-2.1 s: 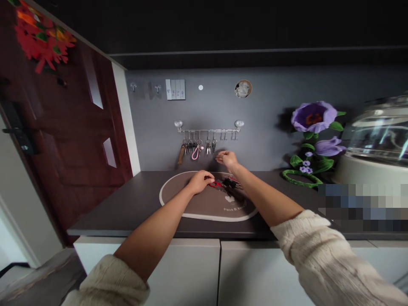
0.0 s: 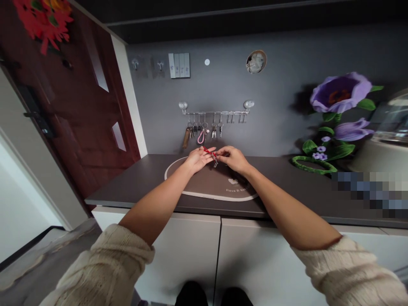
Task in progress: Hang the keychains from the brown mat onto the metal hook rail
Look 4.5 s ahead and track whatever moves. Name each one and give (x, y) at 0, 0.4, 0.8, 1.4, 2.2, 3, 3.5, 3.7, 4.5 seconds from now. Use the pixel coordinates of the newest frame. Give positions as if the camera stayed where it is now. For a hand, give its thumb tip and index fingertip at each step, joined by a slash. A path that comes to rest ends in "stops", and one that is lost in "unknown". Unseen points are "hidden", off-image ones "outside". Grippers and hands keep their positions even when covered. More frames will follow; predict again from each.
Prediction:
keychain with red strap: (212, 156) (212, 155) (213, 154) (217, 156) (222, 153) (228, 130) stops
left hand: (205, 147)/(205, 149) (207, 147)/(205, 149) (208, 146)/(205, 148) (210, 150)/(210, 152) (216, 151)/(215, 153) (218, 155)/(218, 158) (217, 154)/(217, 157) (217, 154)/(217, 157) (221, 164)/(223, 161)
right hand: (217, 157)/(216, 155) (217, 156)/(217, 156) (220, 153)/(222, 156) (225, 148)/(225, 150) (226, 142)/(226, 143) (233, 118)/(232, 117) (232, 124)/(233, 122) (232, 125)/(233, 124) (237, 148)/(239, 148)

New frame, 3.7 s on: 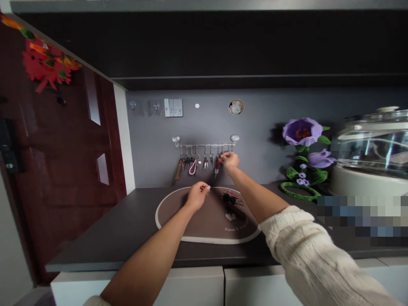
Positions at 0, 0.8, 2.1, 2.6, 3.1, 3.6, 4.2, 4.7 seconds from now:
black keys with dark brown strap: (231, 203) (231, 203) (225, 202) (222, 199) (220, 198) (228, 195) (229, 173) (226, 163)
left hand: (210, 187)/(210, 189) (215, 196)/(216, 192) (213, 187)/(215, 189) (215, 180)/(214, 179) (217, 178)/(213, 177) (211, 181)/(213, 185) (214, 185)/(215, 190) (215, 185)/(215, 191)
right hand: (221, 156)/(222, 155) (228, 179)/(230, 179) (223, 189)/(223, 188) (220, 187)/(218, 185) (220, 188)/(218, 189) (226, 179)/(226, 182) (231, 160)/(231, 164) (226, 151)/(227, 153)

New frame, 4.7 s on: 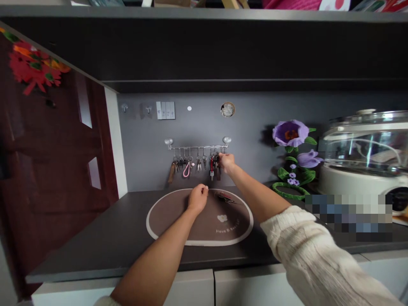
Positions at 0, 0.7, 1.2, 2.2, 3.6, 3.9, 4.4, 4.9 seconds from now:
black key with metal clip: (226, 199) (226, 199) (226, 199) (220, 198) (216, 191) (217, 191) stops
left hand: (207, 187)/(208, 193) (207, 187)/(208, 192) (208, 188)/(209, 193) (211, 195)/(211, 195) (213, 192)/(211, 190) (214, 192)/(213, 190) (210, 186)/(211, 187) (211, 187)/(211, 187)
right hand: (219, 153)/(219, 155) (219, 158)/(218, 161) (221, 164)/(220, 164) (223, 201)/(222, 202) (220, 192)/(219, 195) (218, 188)/(218, 192) stops

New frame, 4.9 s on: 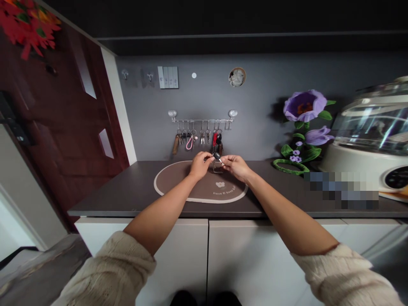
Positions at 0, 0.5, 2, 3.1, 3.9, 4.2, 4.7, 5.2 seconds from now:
black key with metal clip: (217, 159) (213, 161) (228, 135) (226, 140) stops
keys with small red tag: hidden hidden (224, 168) (224, 168) (224, 168) (223, 168) (219, 166) (215, 165)
right hand: (221, 159)/(220, 161) (218, 163)/(219, 165) (230, 127)/(230, 129) (228, 137)/(229, 136) (225, 164)/(223, 163) (224, 169)/(222, 168) (221, 169)/(218, 163) (217, 167)/(214, 161)

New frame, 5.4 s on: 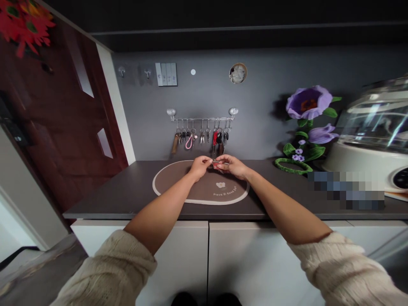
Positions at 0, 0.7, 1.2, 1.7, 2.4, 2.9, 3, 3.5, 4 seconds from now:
keys with small red tag: (215, 164) (217, 162) (225, 152) (237, 132) (234, 133) (234, 134) stops
left hand: (212, 160)/(213, 161) (216, 158)/(215, 159) (213, 158)/(213, 161) (213, 159)/(213, 163) (212, 159)/(213, 164) (212, 159)/(212, 165) (211, 159)/(212, 165) (211, 154)/(203, 143) (193, 191)/(173, 152)
right hand: (217, 166)/(217, 160) (217, 159)/(218, 161) (226, 149)/(227, 151) (237, 130)/(236, 129) (234, 129)/(233, 129) (234, 133)/(232, 132) (234, 133)/(233, 133) (230, 139)/(233, 131) (217, 182)/(240, 148)

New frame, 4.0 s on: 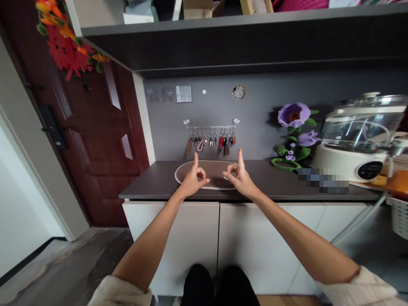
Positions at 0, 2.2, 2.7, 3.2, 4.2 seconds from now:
keychain with red strap: (221, 143) (224, 139) (223, 171) stops
black keys with dark brown strap: (225, 145) (228, 141) (228, 172) stops
black key with metal clip: (230, 141) (229, 134) (230, 169) hidden hidden
keys with small red tag: (234, 140) (231, 130) (233, 165) stops
keychain with tan leather strap: (189, 146) hidden (197, 172) stops
black-headed key bunch: (196, 140) hidden (203, 171) stops
keychain with pink loop: (200, 145) hidden (206, 175) stops
right hand: (226, 172)/(241, 150) (223, 133)/(227, 128) (215, 158)/(223, 155) unknown

